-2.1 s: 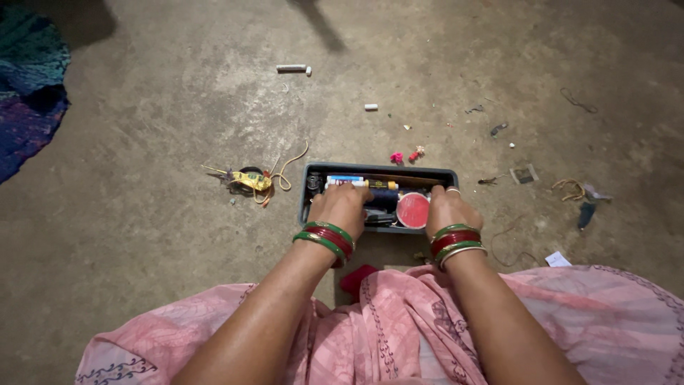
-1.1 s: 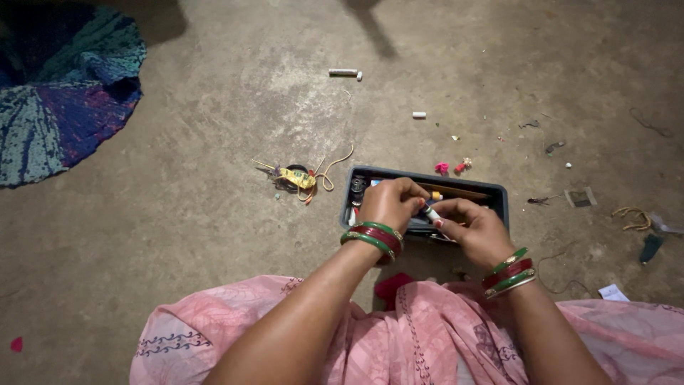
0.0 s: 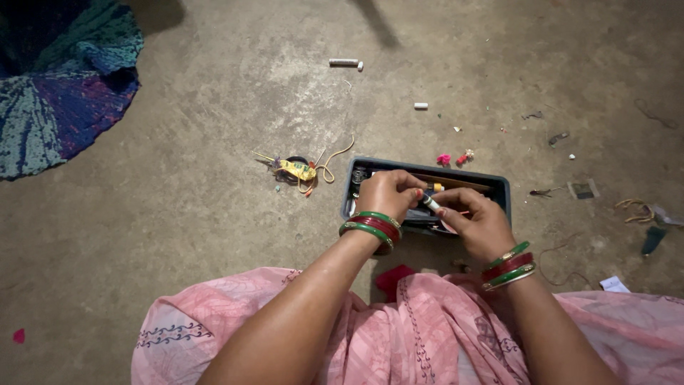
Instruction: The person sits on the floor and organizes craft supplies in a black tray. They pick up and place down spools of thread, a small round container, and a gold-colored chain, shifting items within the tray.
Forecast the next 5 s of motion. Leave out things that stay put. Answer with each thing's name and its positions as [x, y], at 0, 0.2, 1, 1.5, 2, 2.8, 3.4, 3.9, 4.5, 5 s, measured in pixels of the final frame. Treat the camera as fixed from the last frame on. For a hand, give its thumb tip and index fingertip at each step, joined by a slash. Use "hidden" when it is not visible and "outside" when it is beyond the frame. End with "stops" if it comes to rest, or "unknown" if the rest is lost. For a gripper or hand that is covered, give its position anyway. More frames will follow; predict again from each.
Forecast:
small white and green thread spool: [432, 204] [431, 203] [434, 209] [478, 197] [489, 209] [487, 207] stops
left hand: [418, 192]/[421, 185] [416, 195]/[419, 188] [418, 196]/[417, 191] [417, 192]/[415, 169] [418, 202]/[419, 186] [420, 204]/[421, 188] [422, 207]/[421, 193] stops
right hand: [439, 211]/[436, 200] [441, 212]/[437, 199] [437, 213]/[432, 200] [480, 201]/[481, 193] [487, 215]/[498, 207] [477, 210]/[485, 207] [492, 226]/[482, 215] [489, 217]/[486, 214] [492, 228]/[491, 221] [489, 219]/[495, 208]

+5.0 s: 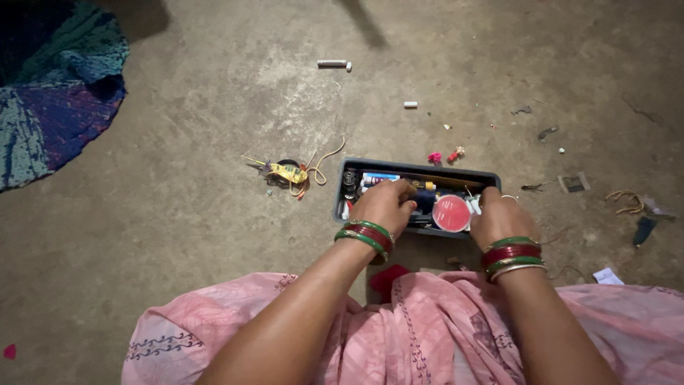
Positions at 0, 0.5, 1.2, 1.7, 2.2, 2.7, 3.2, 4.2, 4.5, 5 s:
round red container: [451, 213] [451, 213] [451, 213] [458, 224] [467, 235] [475, 243] [490, 258] stops
black plastic tray: [418, 199] [418, 199] [418, 199] [418, 199] [418, 199] [439, 219] [435, 218] stops
left hand: [413, 204]/[410, 193] [414, 206]/[411, 194] [412, 204]/[410, 192] [379, 196]/[384, 189] [383, 219]/[384, 219] [385, 212]/[387, 205] [377, 217]/[386, 210] [367, 225]/[367, 219] stops
right hand: [481, 214]/[487, 203] [476, 214]/[482, 202] [473, 217]/[479, 209] [467, 232]/[469, 224] [464, 232]/[466, 226] [437, 238]/[435, 228] [465, 222]/[462, 215] [447, 239]/[436, 231] [443, 237]/[435, 231] [440, 235]/[438, 227]

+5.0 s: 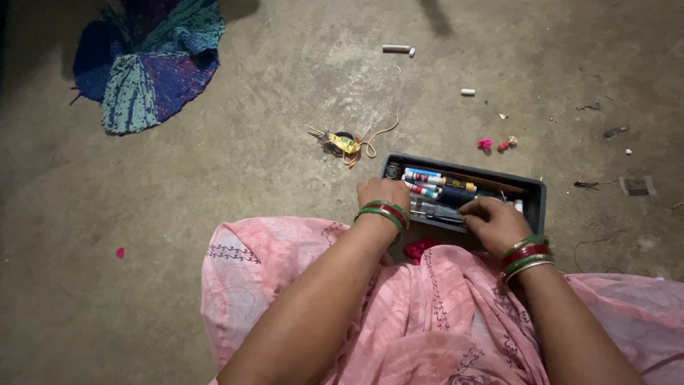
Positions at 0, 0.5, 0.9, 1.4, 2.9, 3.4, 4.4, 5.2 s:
black-handled scissors: [445, 217] [445, 218] [445, 219] [445, 219] [457, 207] [451, 205] [446, 203] [460, 203]
left hand: [398, 198]/[398, 198] [401, 198]/[399, 194] [403, 203]/[400, 195] [402, 200]/[400, 197] [401, 195]/[403, 194] [403, 197]/[404, 194] [403, 201]/[403, 193] [409, 204]/[423, 198]
right hand: [466, 218]/[466, 211] [465, 216]/[465, 209] [466, 216]/[463, 207] [465, 220]/[460, 211] [487, 212]/[485, 204] [472, 210]/[476, 201] [461, 209]/[467, 201] [486, 208]/[493, 204]

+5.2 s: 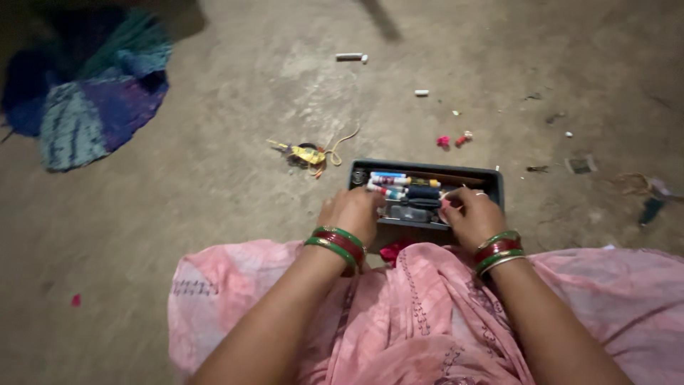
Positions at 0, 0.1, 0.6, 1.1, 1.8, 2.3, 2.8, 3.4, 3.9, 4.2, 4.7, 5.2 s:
black-handled scissors: [420, 202] [417, 200] [414, 205] [411, 206] [411, 206] [409, 207] [420, 199] [448, 184] [452, 184] [448, 184] [441, 189] [440, 188]
black plastic tray: [425, 197] [423, 195] [417, 198] [417, 199] [412, 200] stops
left hand: [370, 211]/[383, 203] [374, 210]/[384, 207] [369, 207]/[371, 205] [369, 210]/[371, 206] [367, 210]/[371, 209] [362, 202]/[365, 203] [362, 196]/[367, 193] [361, 187]/[366, 178] [364, 190]/[366, 182] [362, 191]/[368, 182] [366, 193]/[369, 185] [365, 194]/[370, 188]
right hand: [444, 204]/[450, 200] [442, 204]/[446, 199] [438, 212]/[438, 207] [431, 218]/[432, 220] [444, 206]/[447, 202] [429, 206]/[435, 201] [450, 195]/[452, 191] [484, 184]/[489, 181] [486, 182]/[491, 178] [477, 182]/[483, 175] [464, 193]/[467, 182] [460, 193]/[467, 185]

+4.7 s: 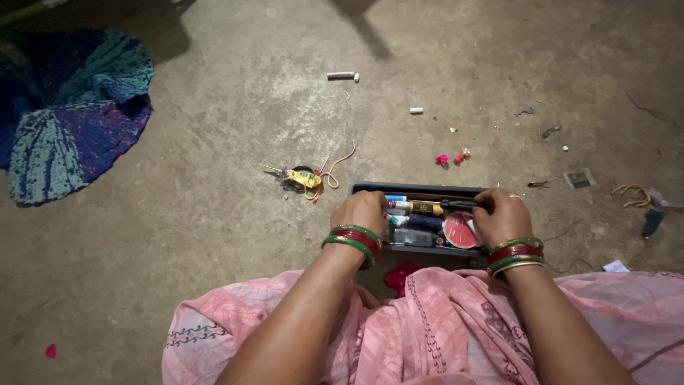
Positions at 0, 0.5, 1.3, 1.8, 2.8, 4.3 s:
left hand: [381, 212]/[383, 204] [380, 214]/[383, 207] [379, 215]/[383, 207] [376, 217]/[380, 213] [374, 220]/[384, 211] [410, 232]/[410, 216]
right hand: [478, 209]/[481, 199] [475, 210]/[481, 202] [457, 209]/[474, 202] [446, 222]/[453, 219] [432, 227]/[442, 216] [451, 220]/[450, 215]

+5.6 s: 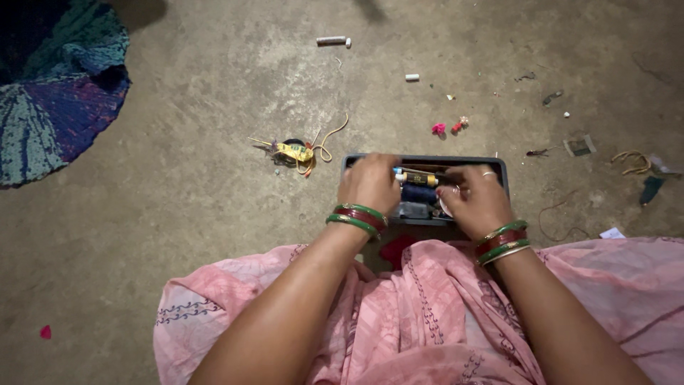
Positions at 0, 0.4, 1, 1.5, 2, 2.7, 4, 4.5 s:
left hand: [393, 177]/[397, 163] [382, 175]/[383, 158] [383, 183]/[384, 169] [388, 183]/[394, 166] [389, 189]/[393, 172] [385, 183]/[393, 173] [385, 193]/[397, 183] [383, 194]/[395, 182]
right hand: [441, 191]/[452, 173] [431, 207]/[443, 180] [429, 205]/[440, 182] [426, 207]/[436, 183] [416, 227]/[432, 181] [431, 199]/[440, 179] [440, 186]/[450, 172] [437, 190]/[447, 179]

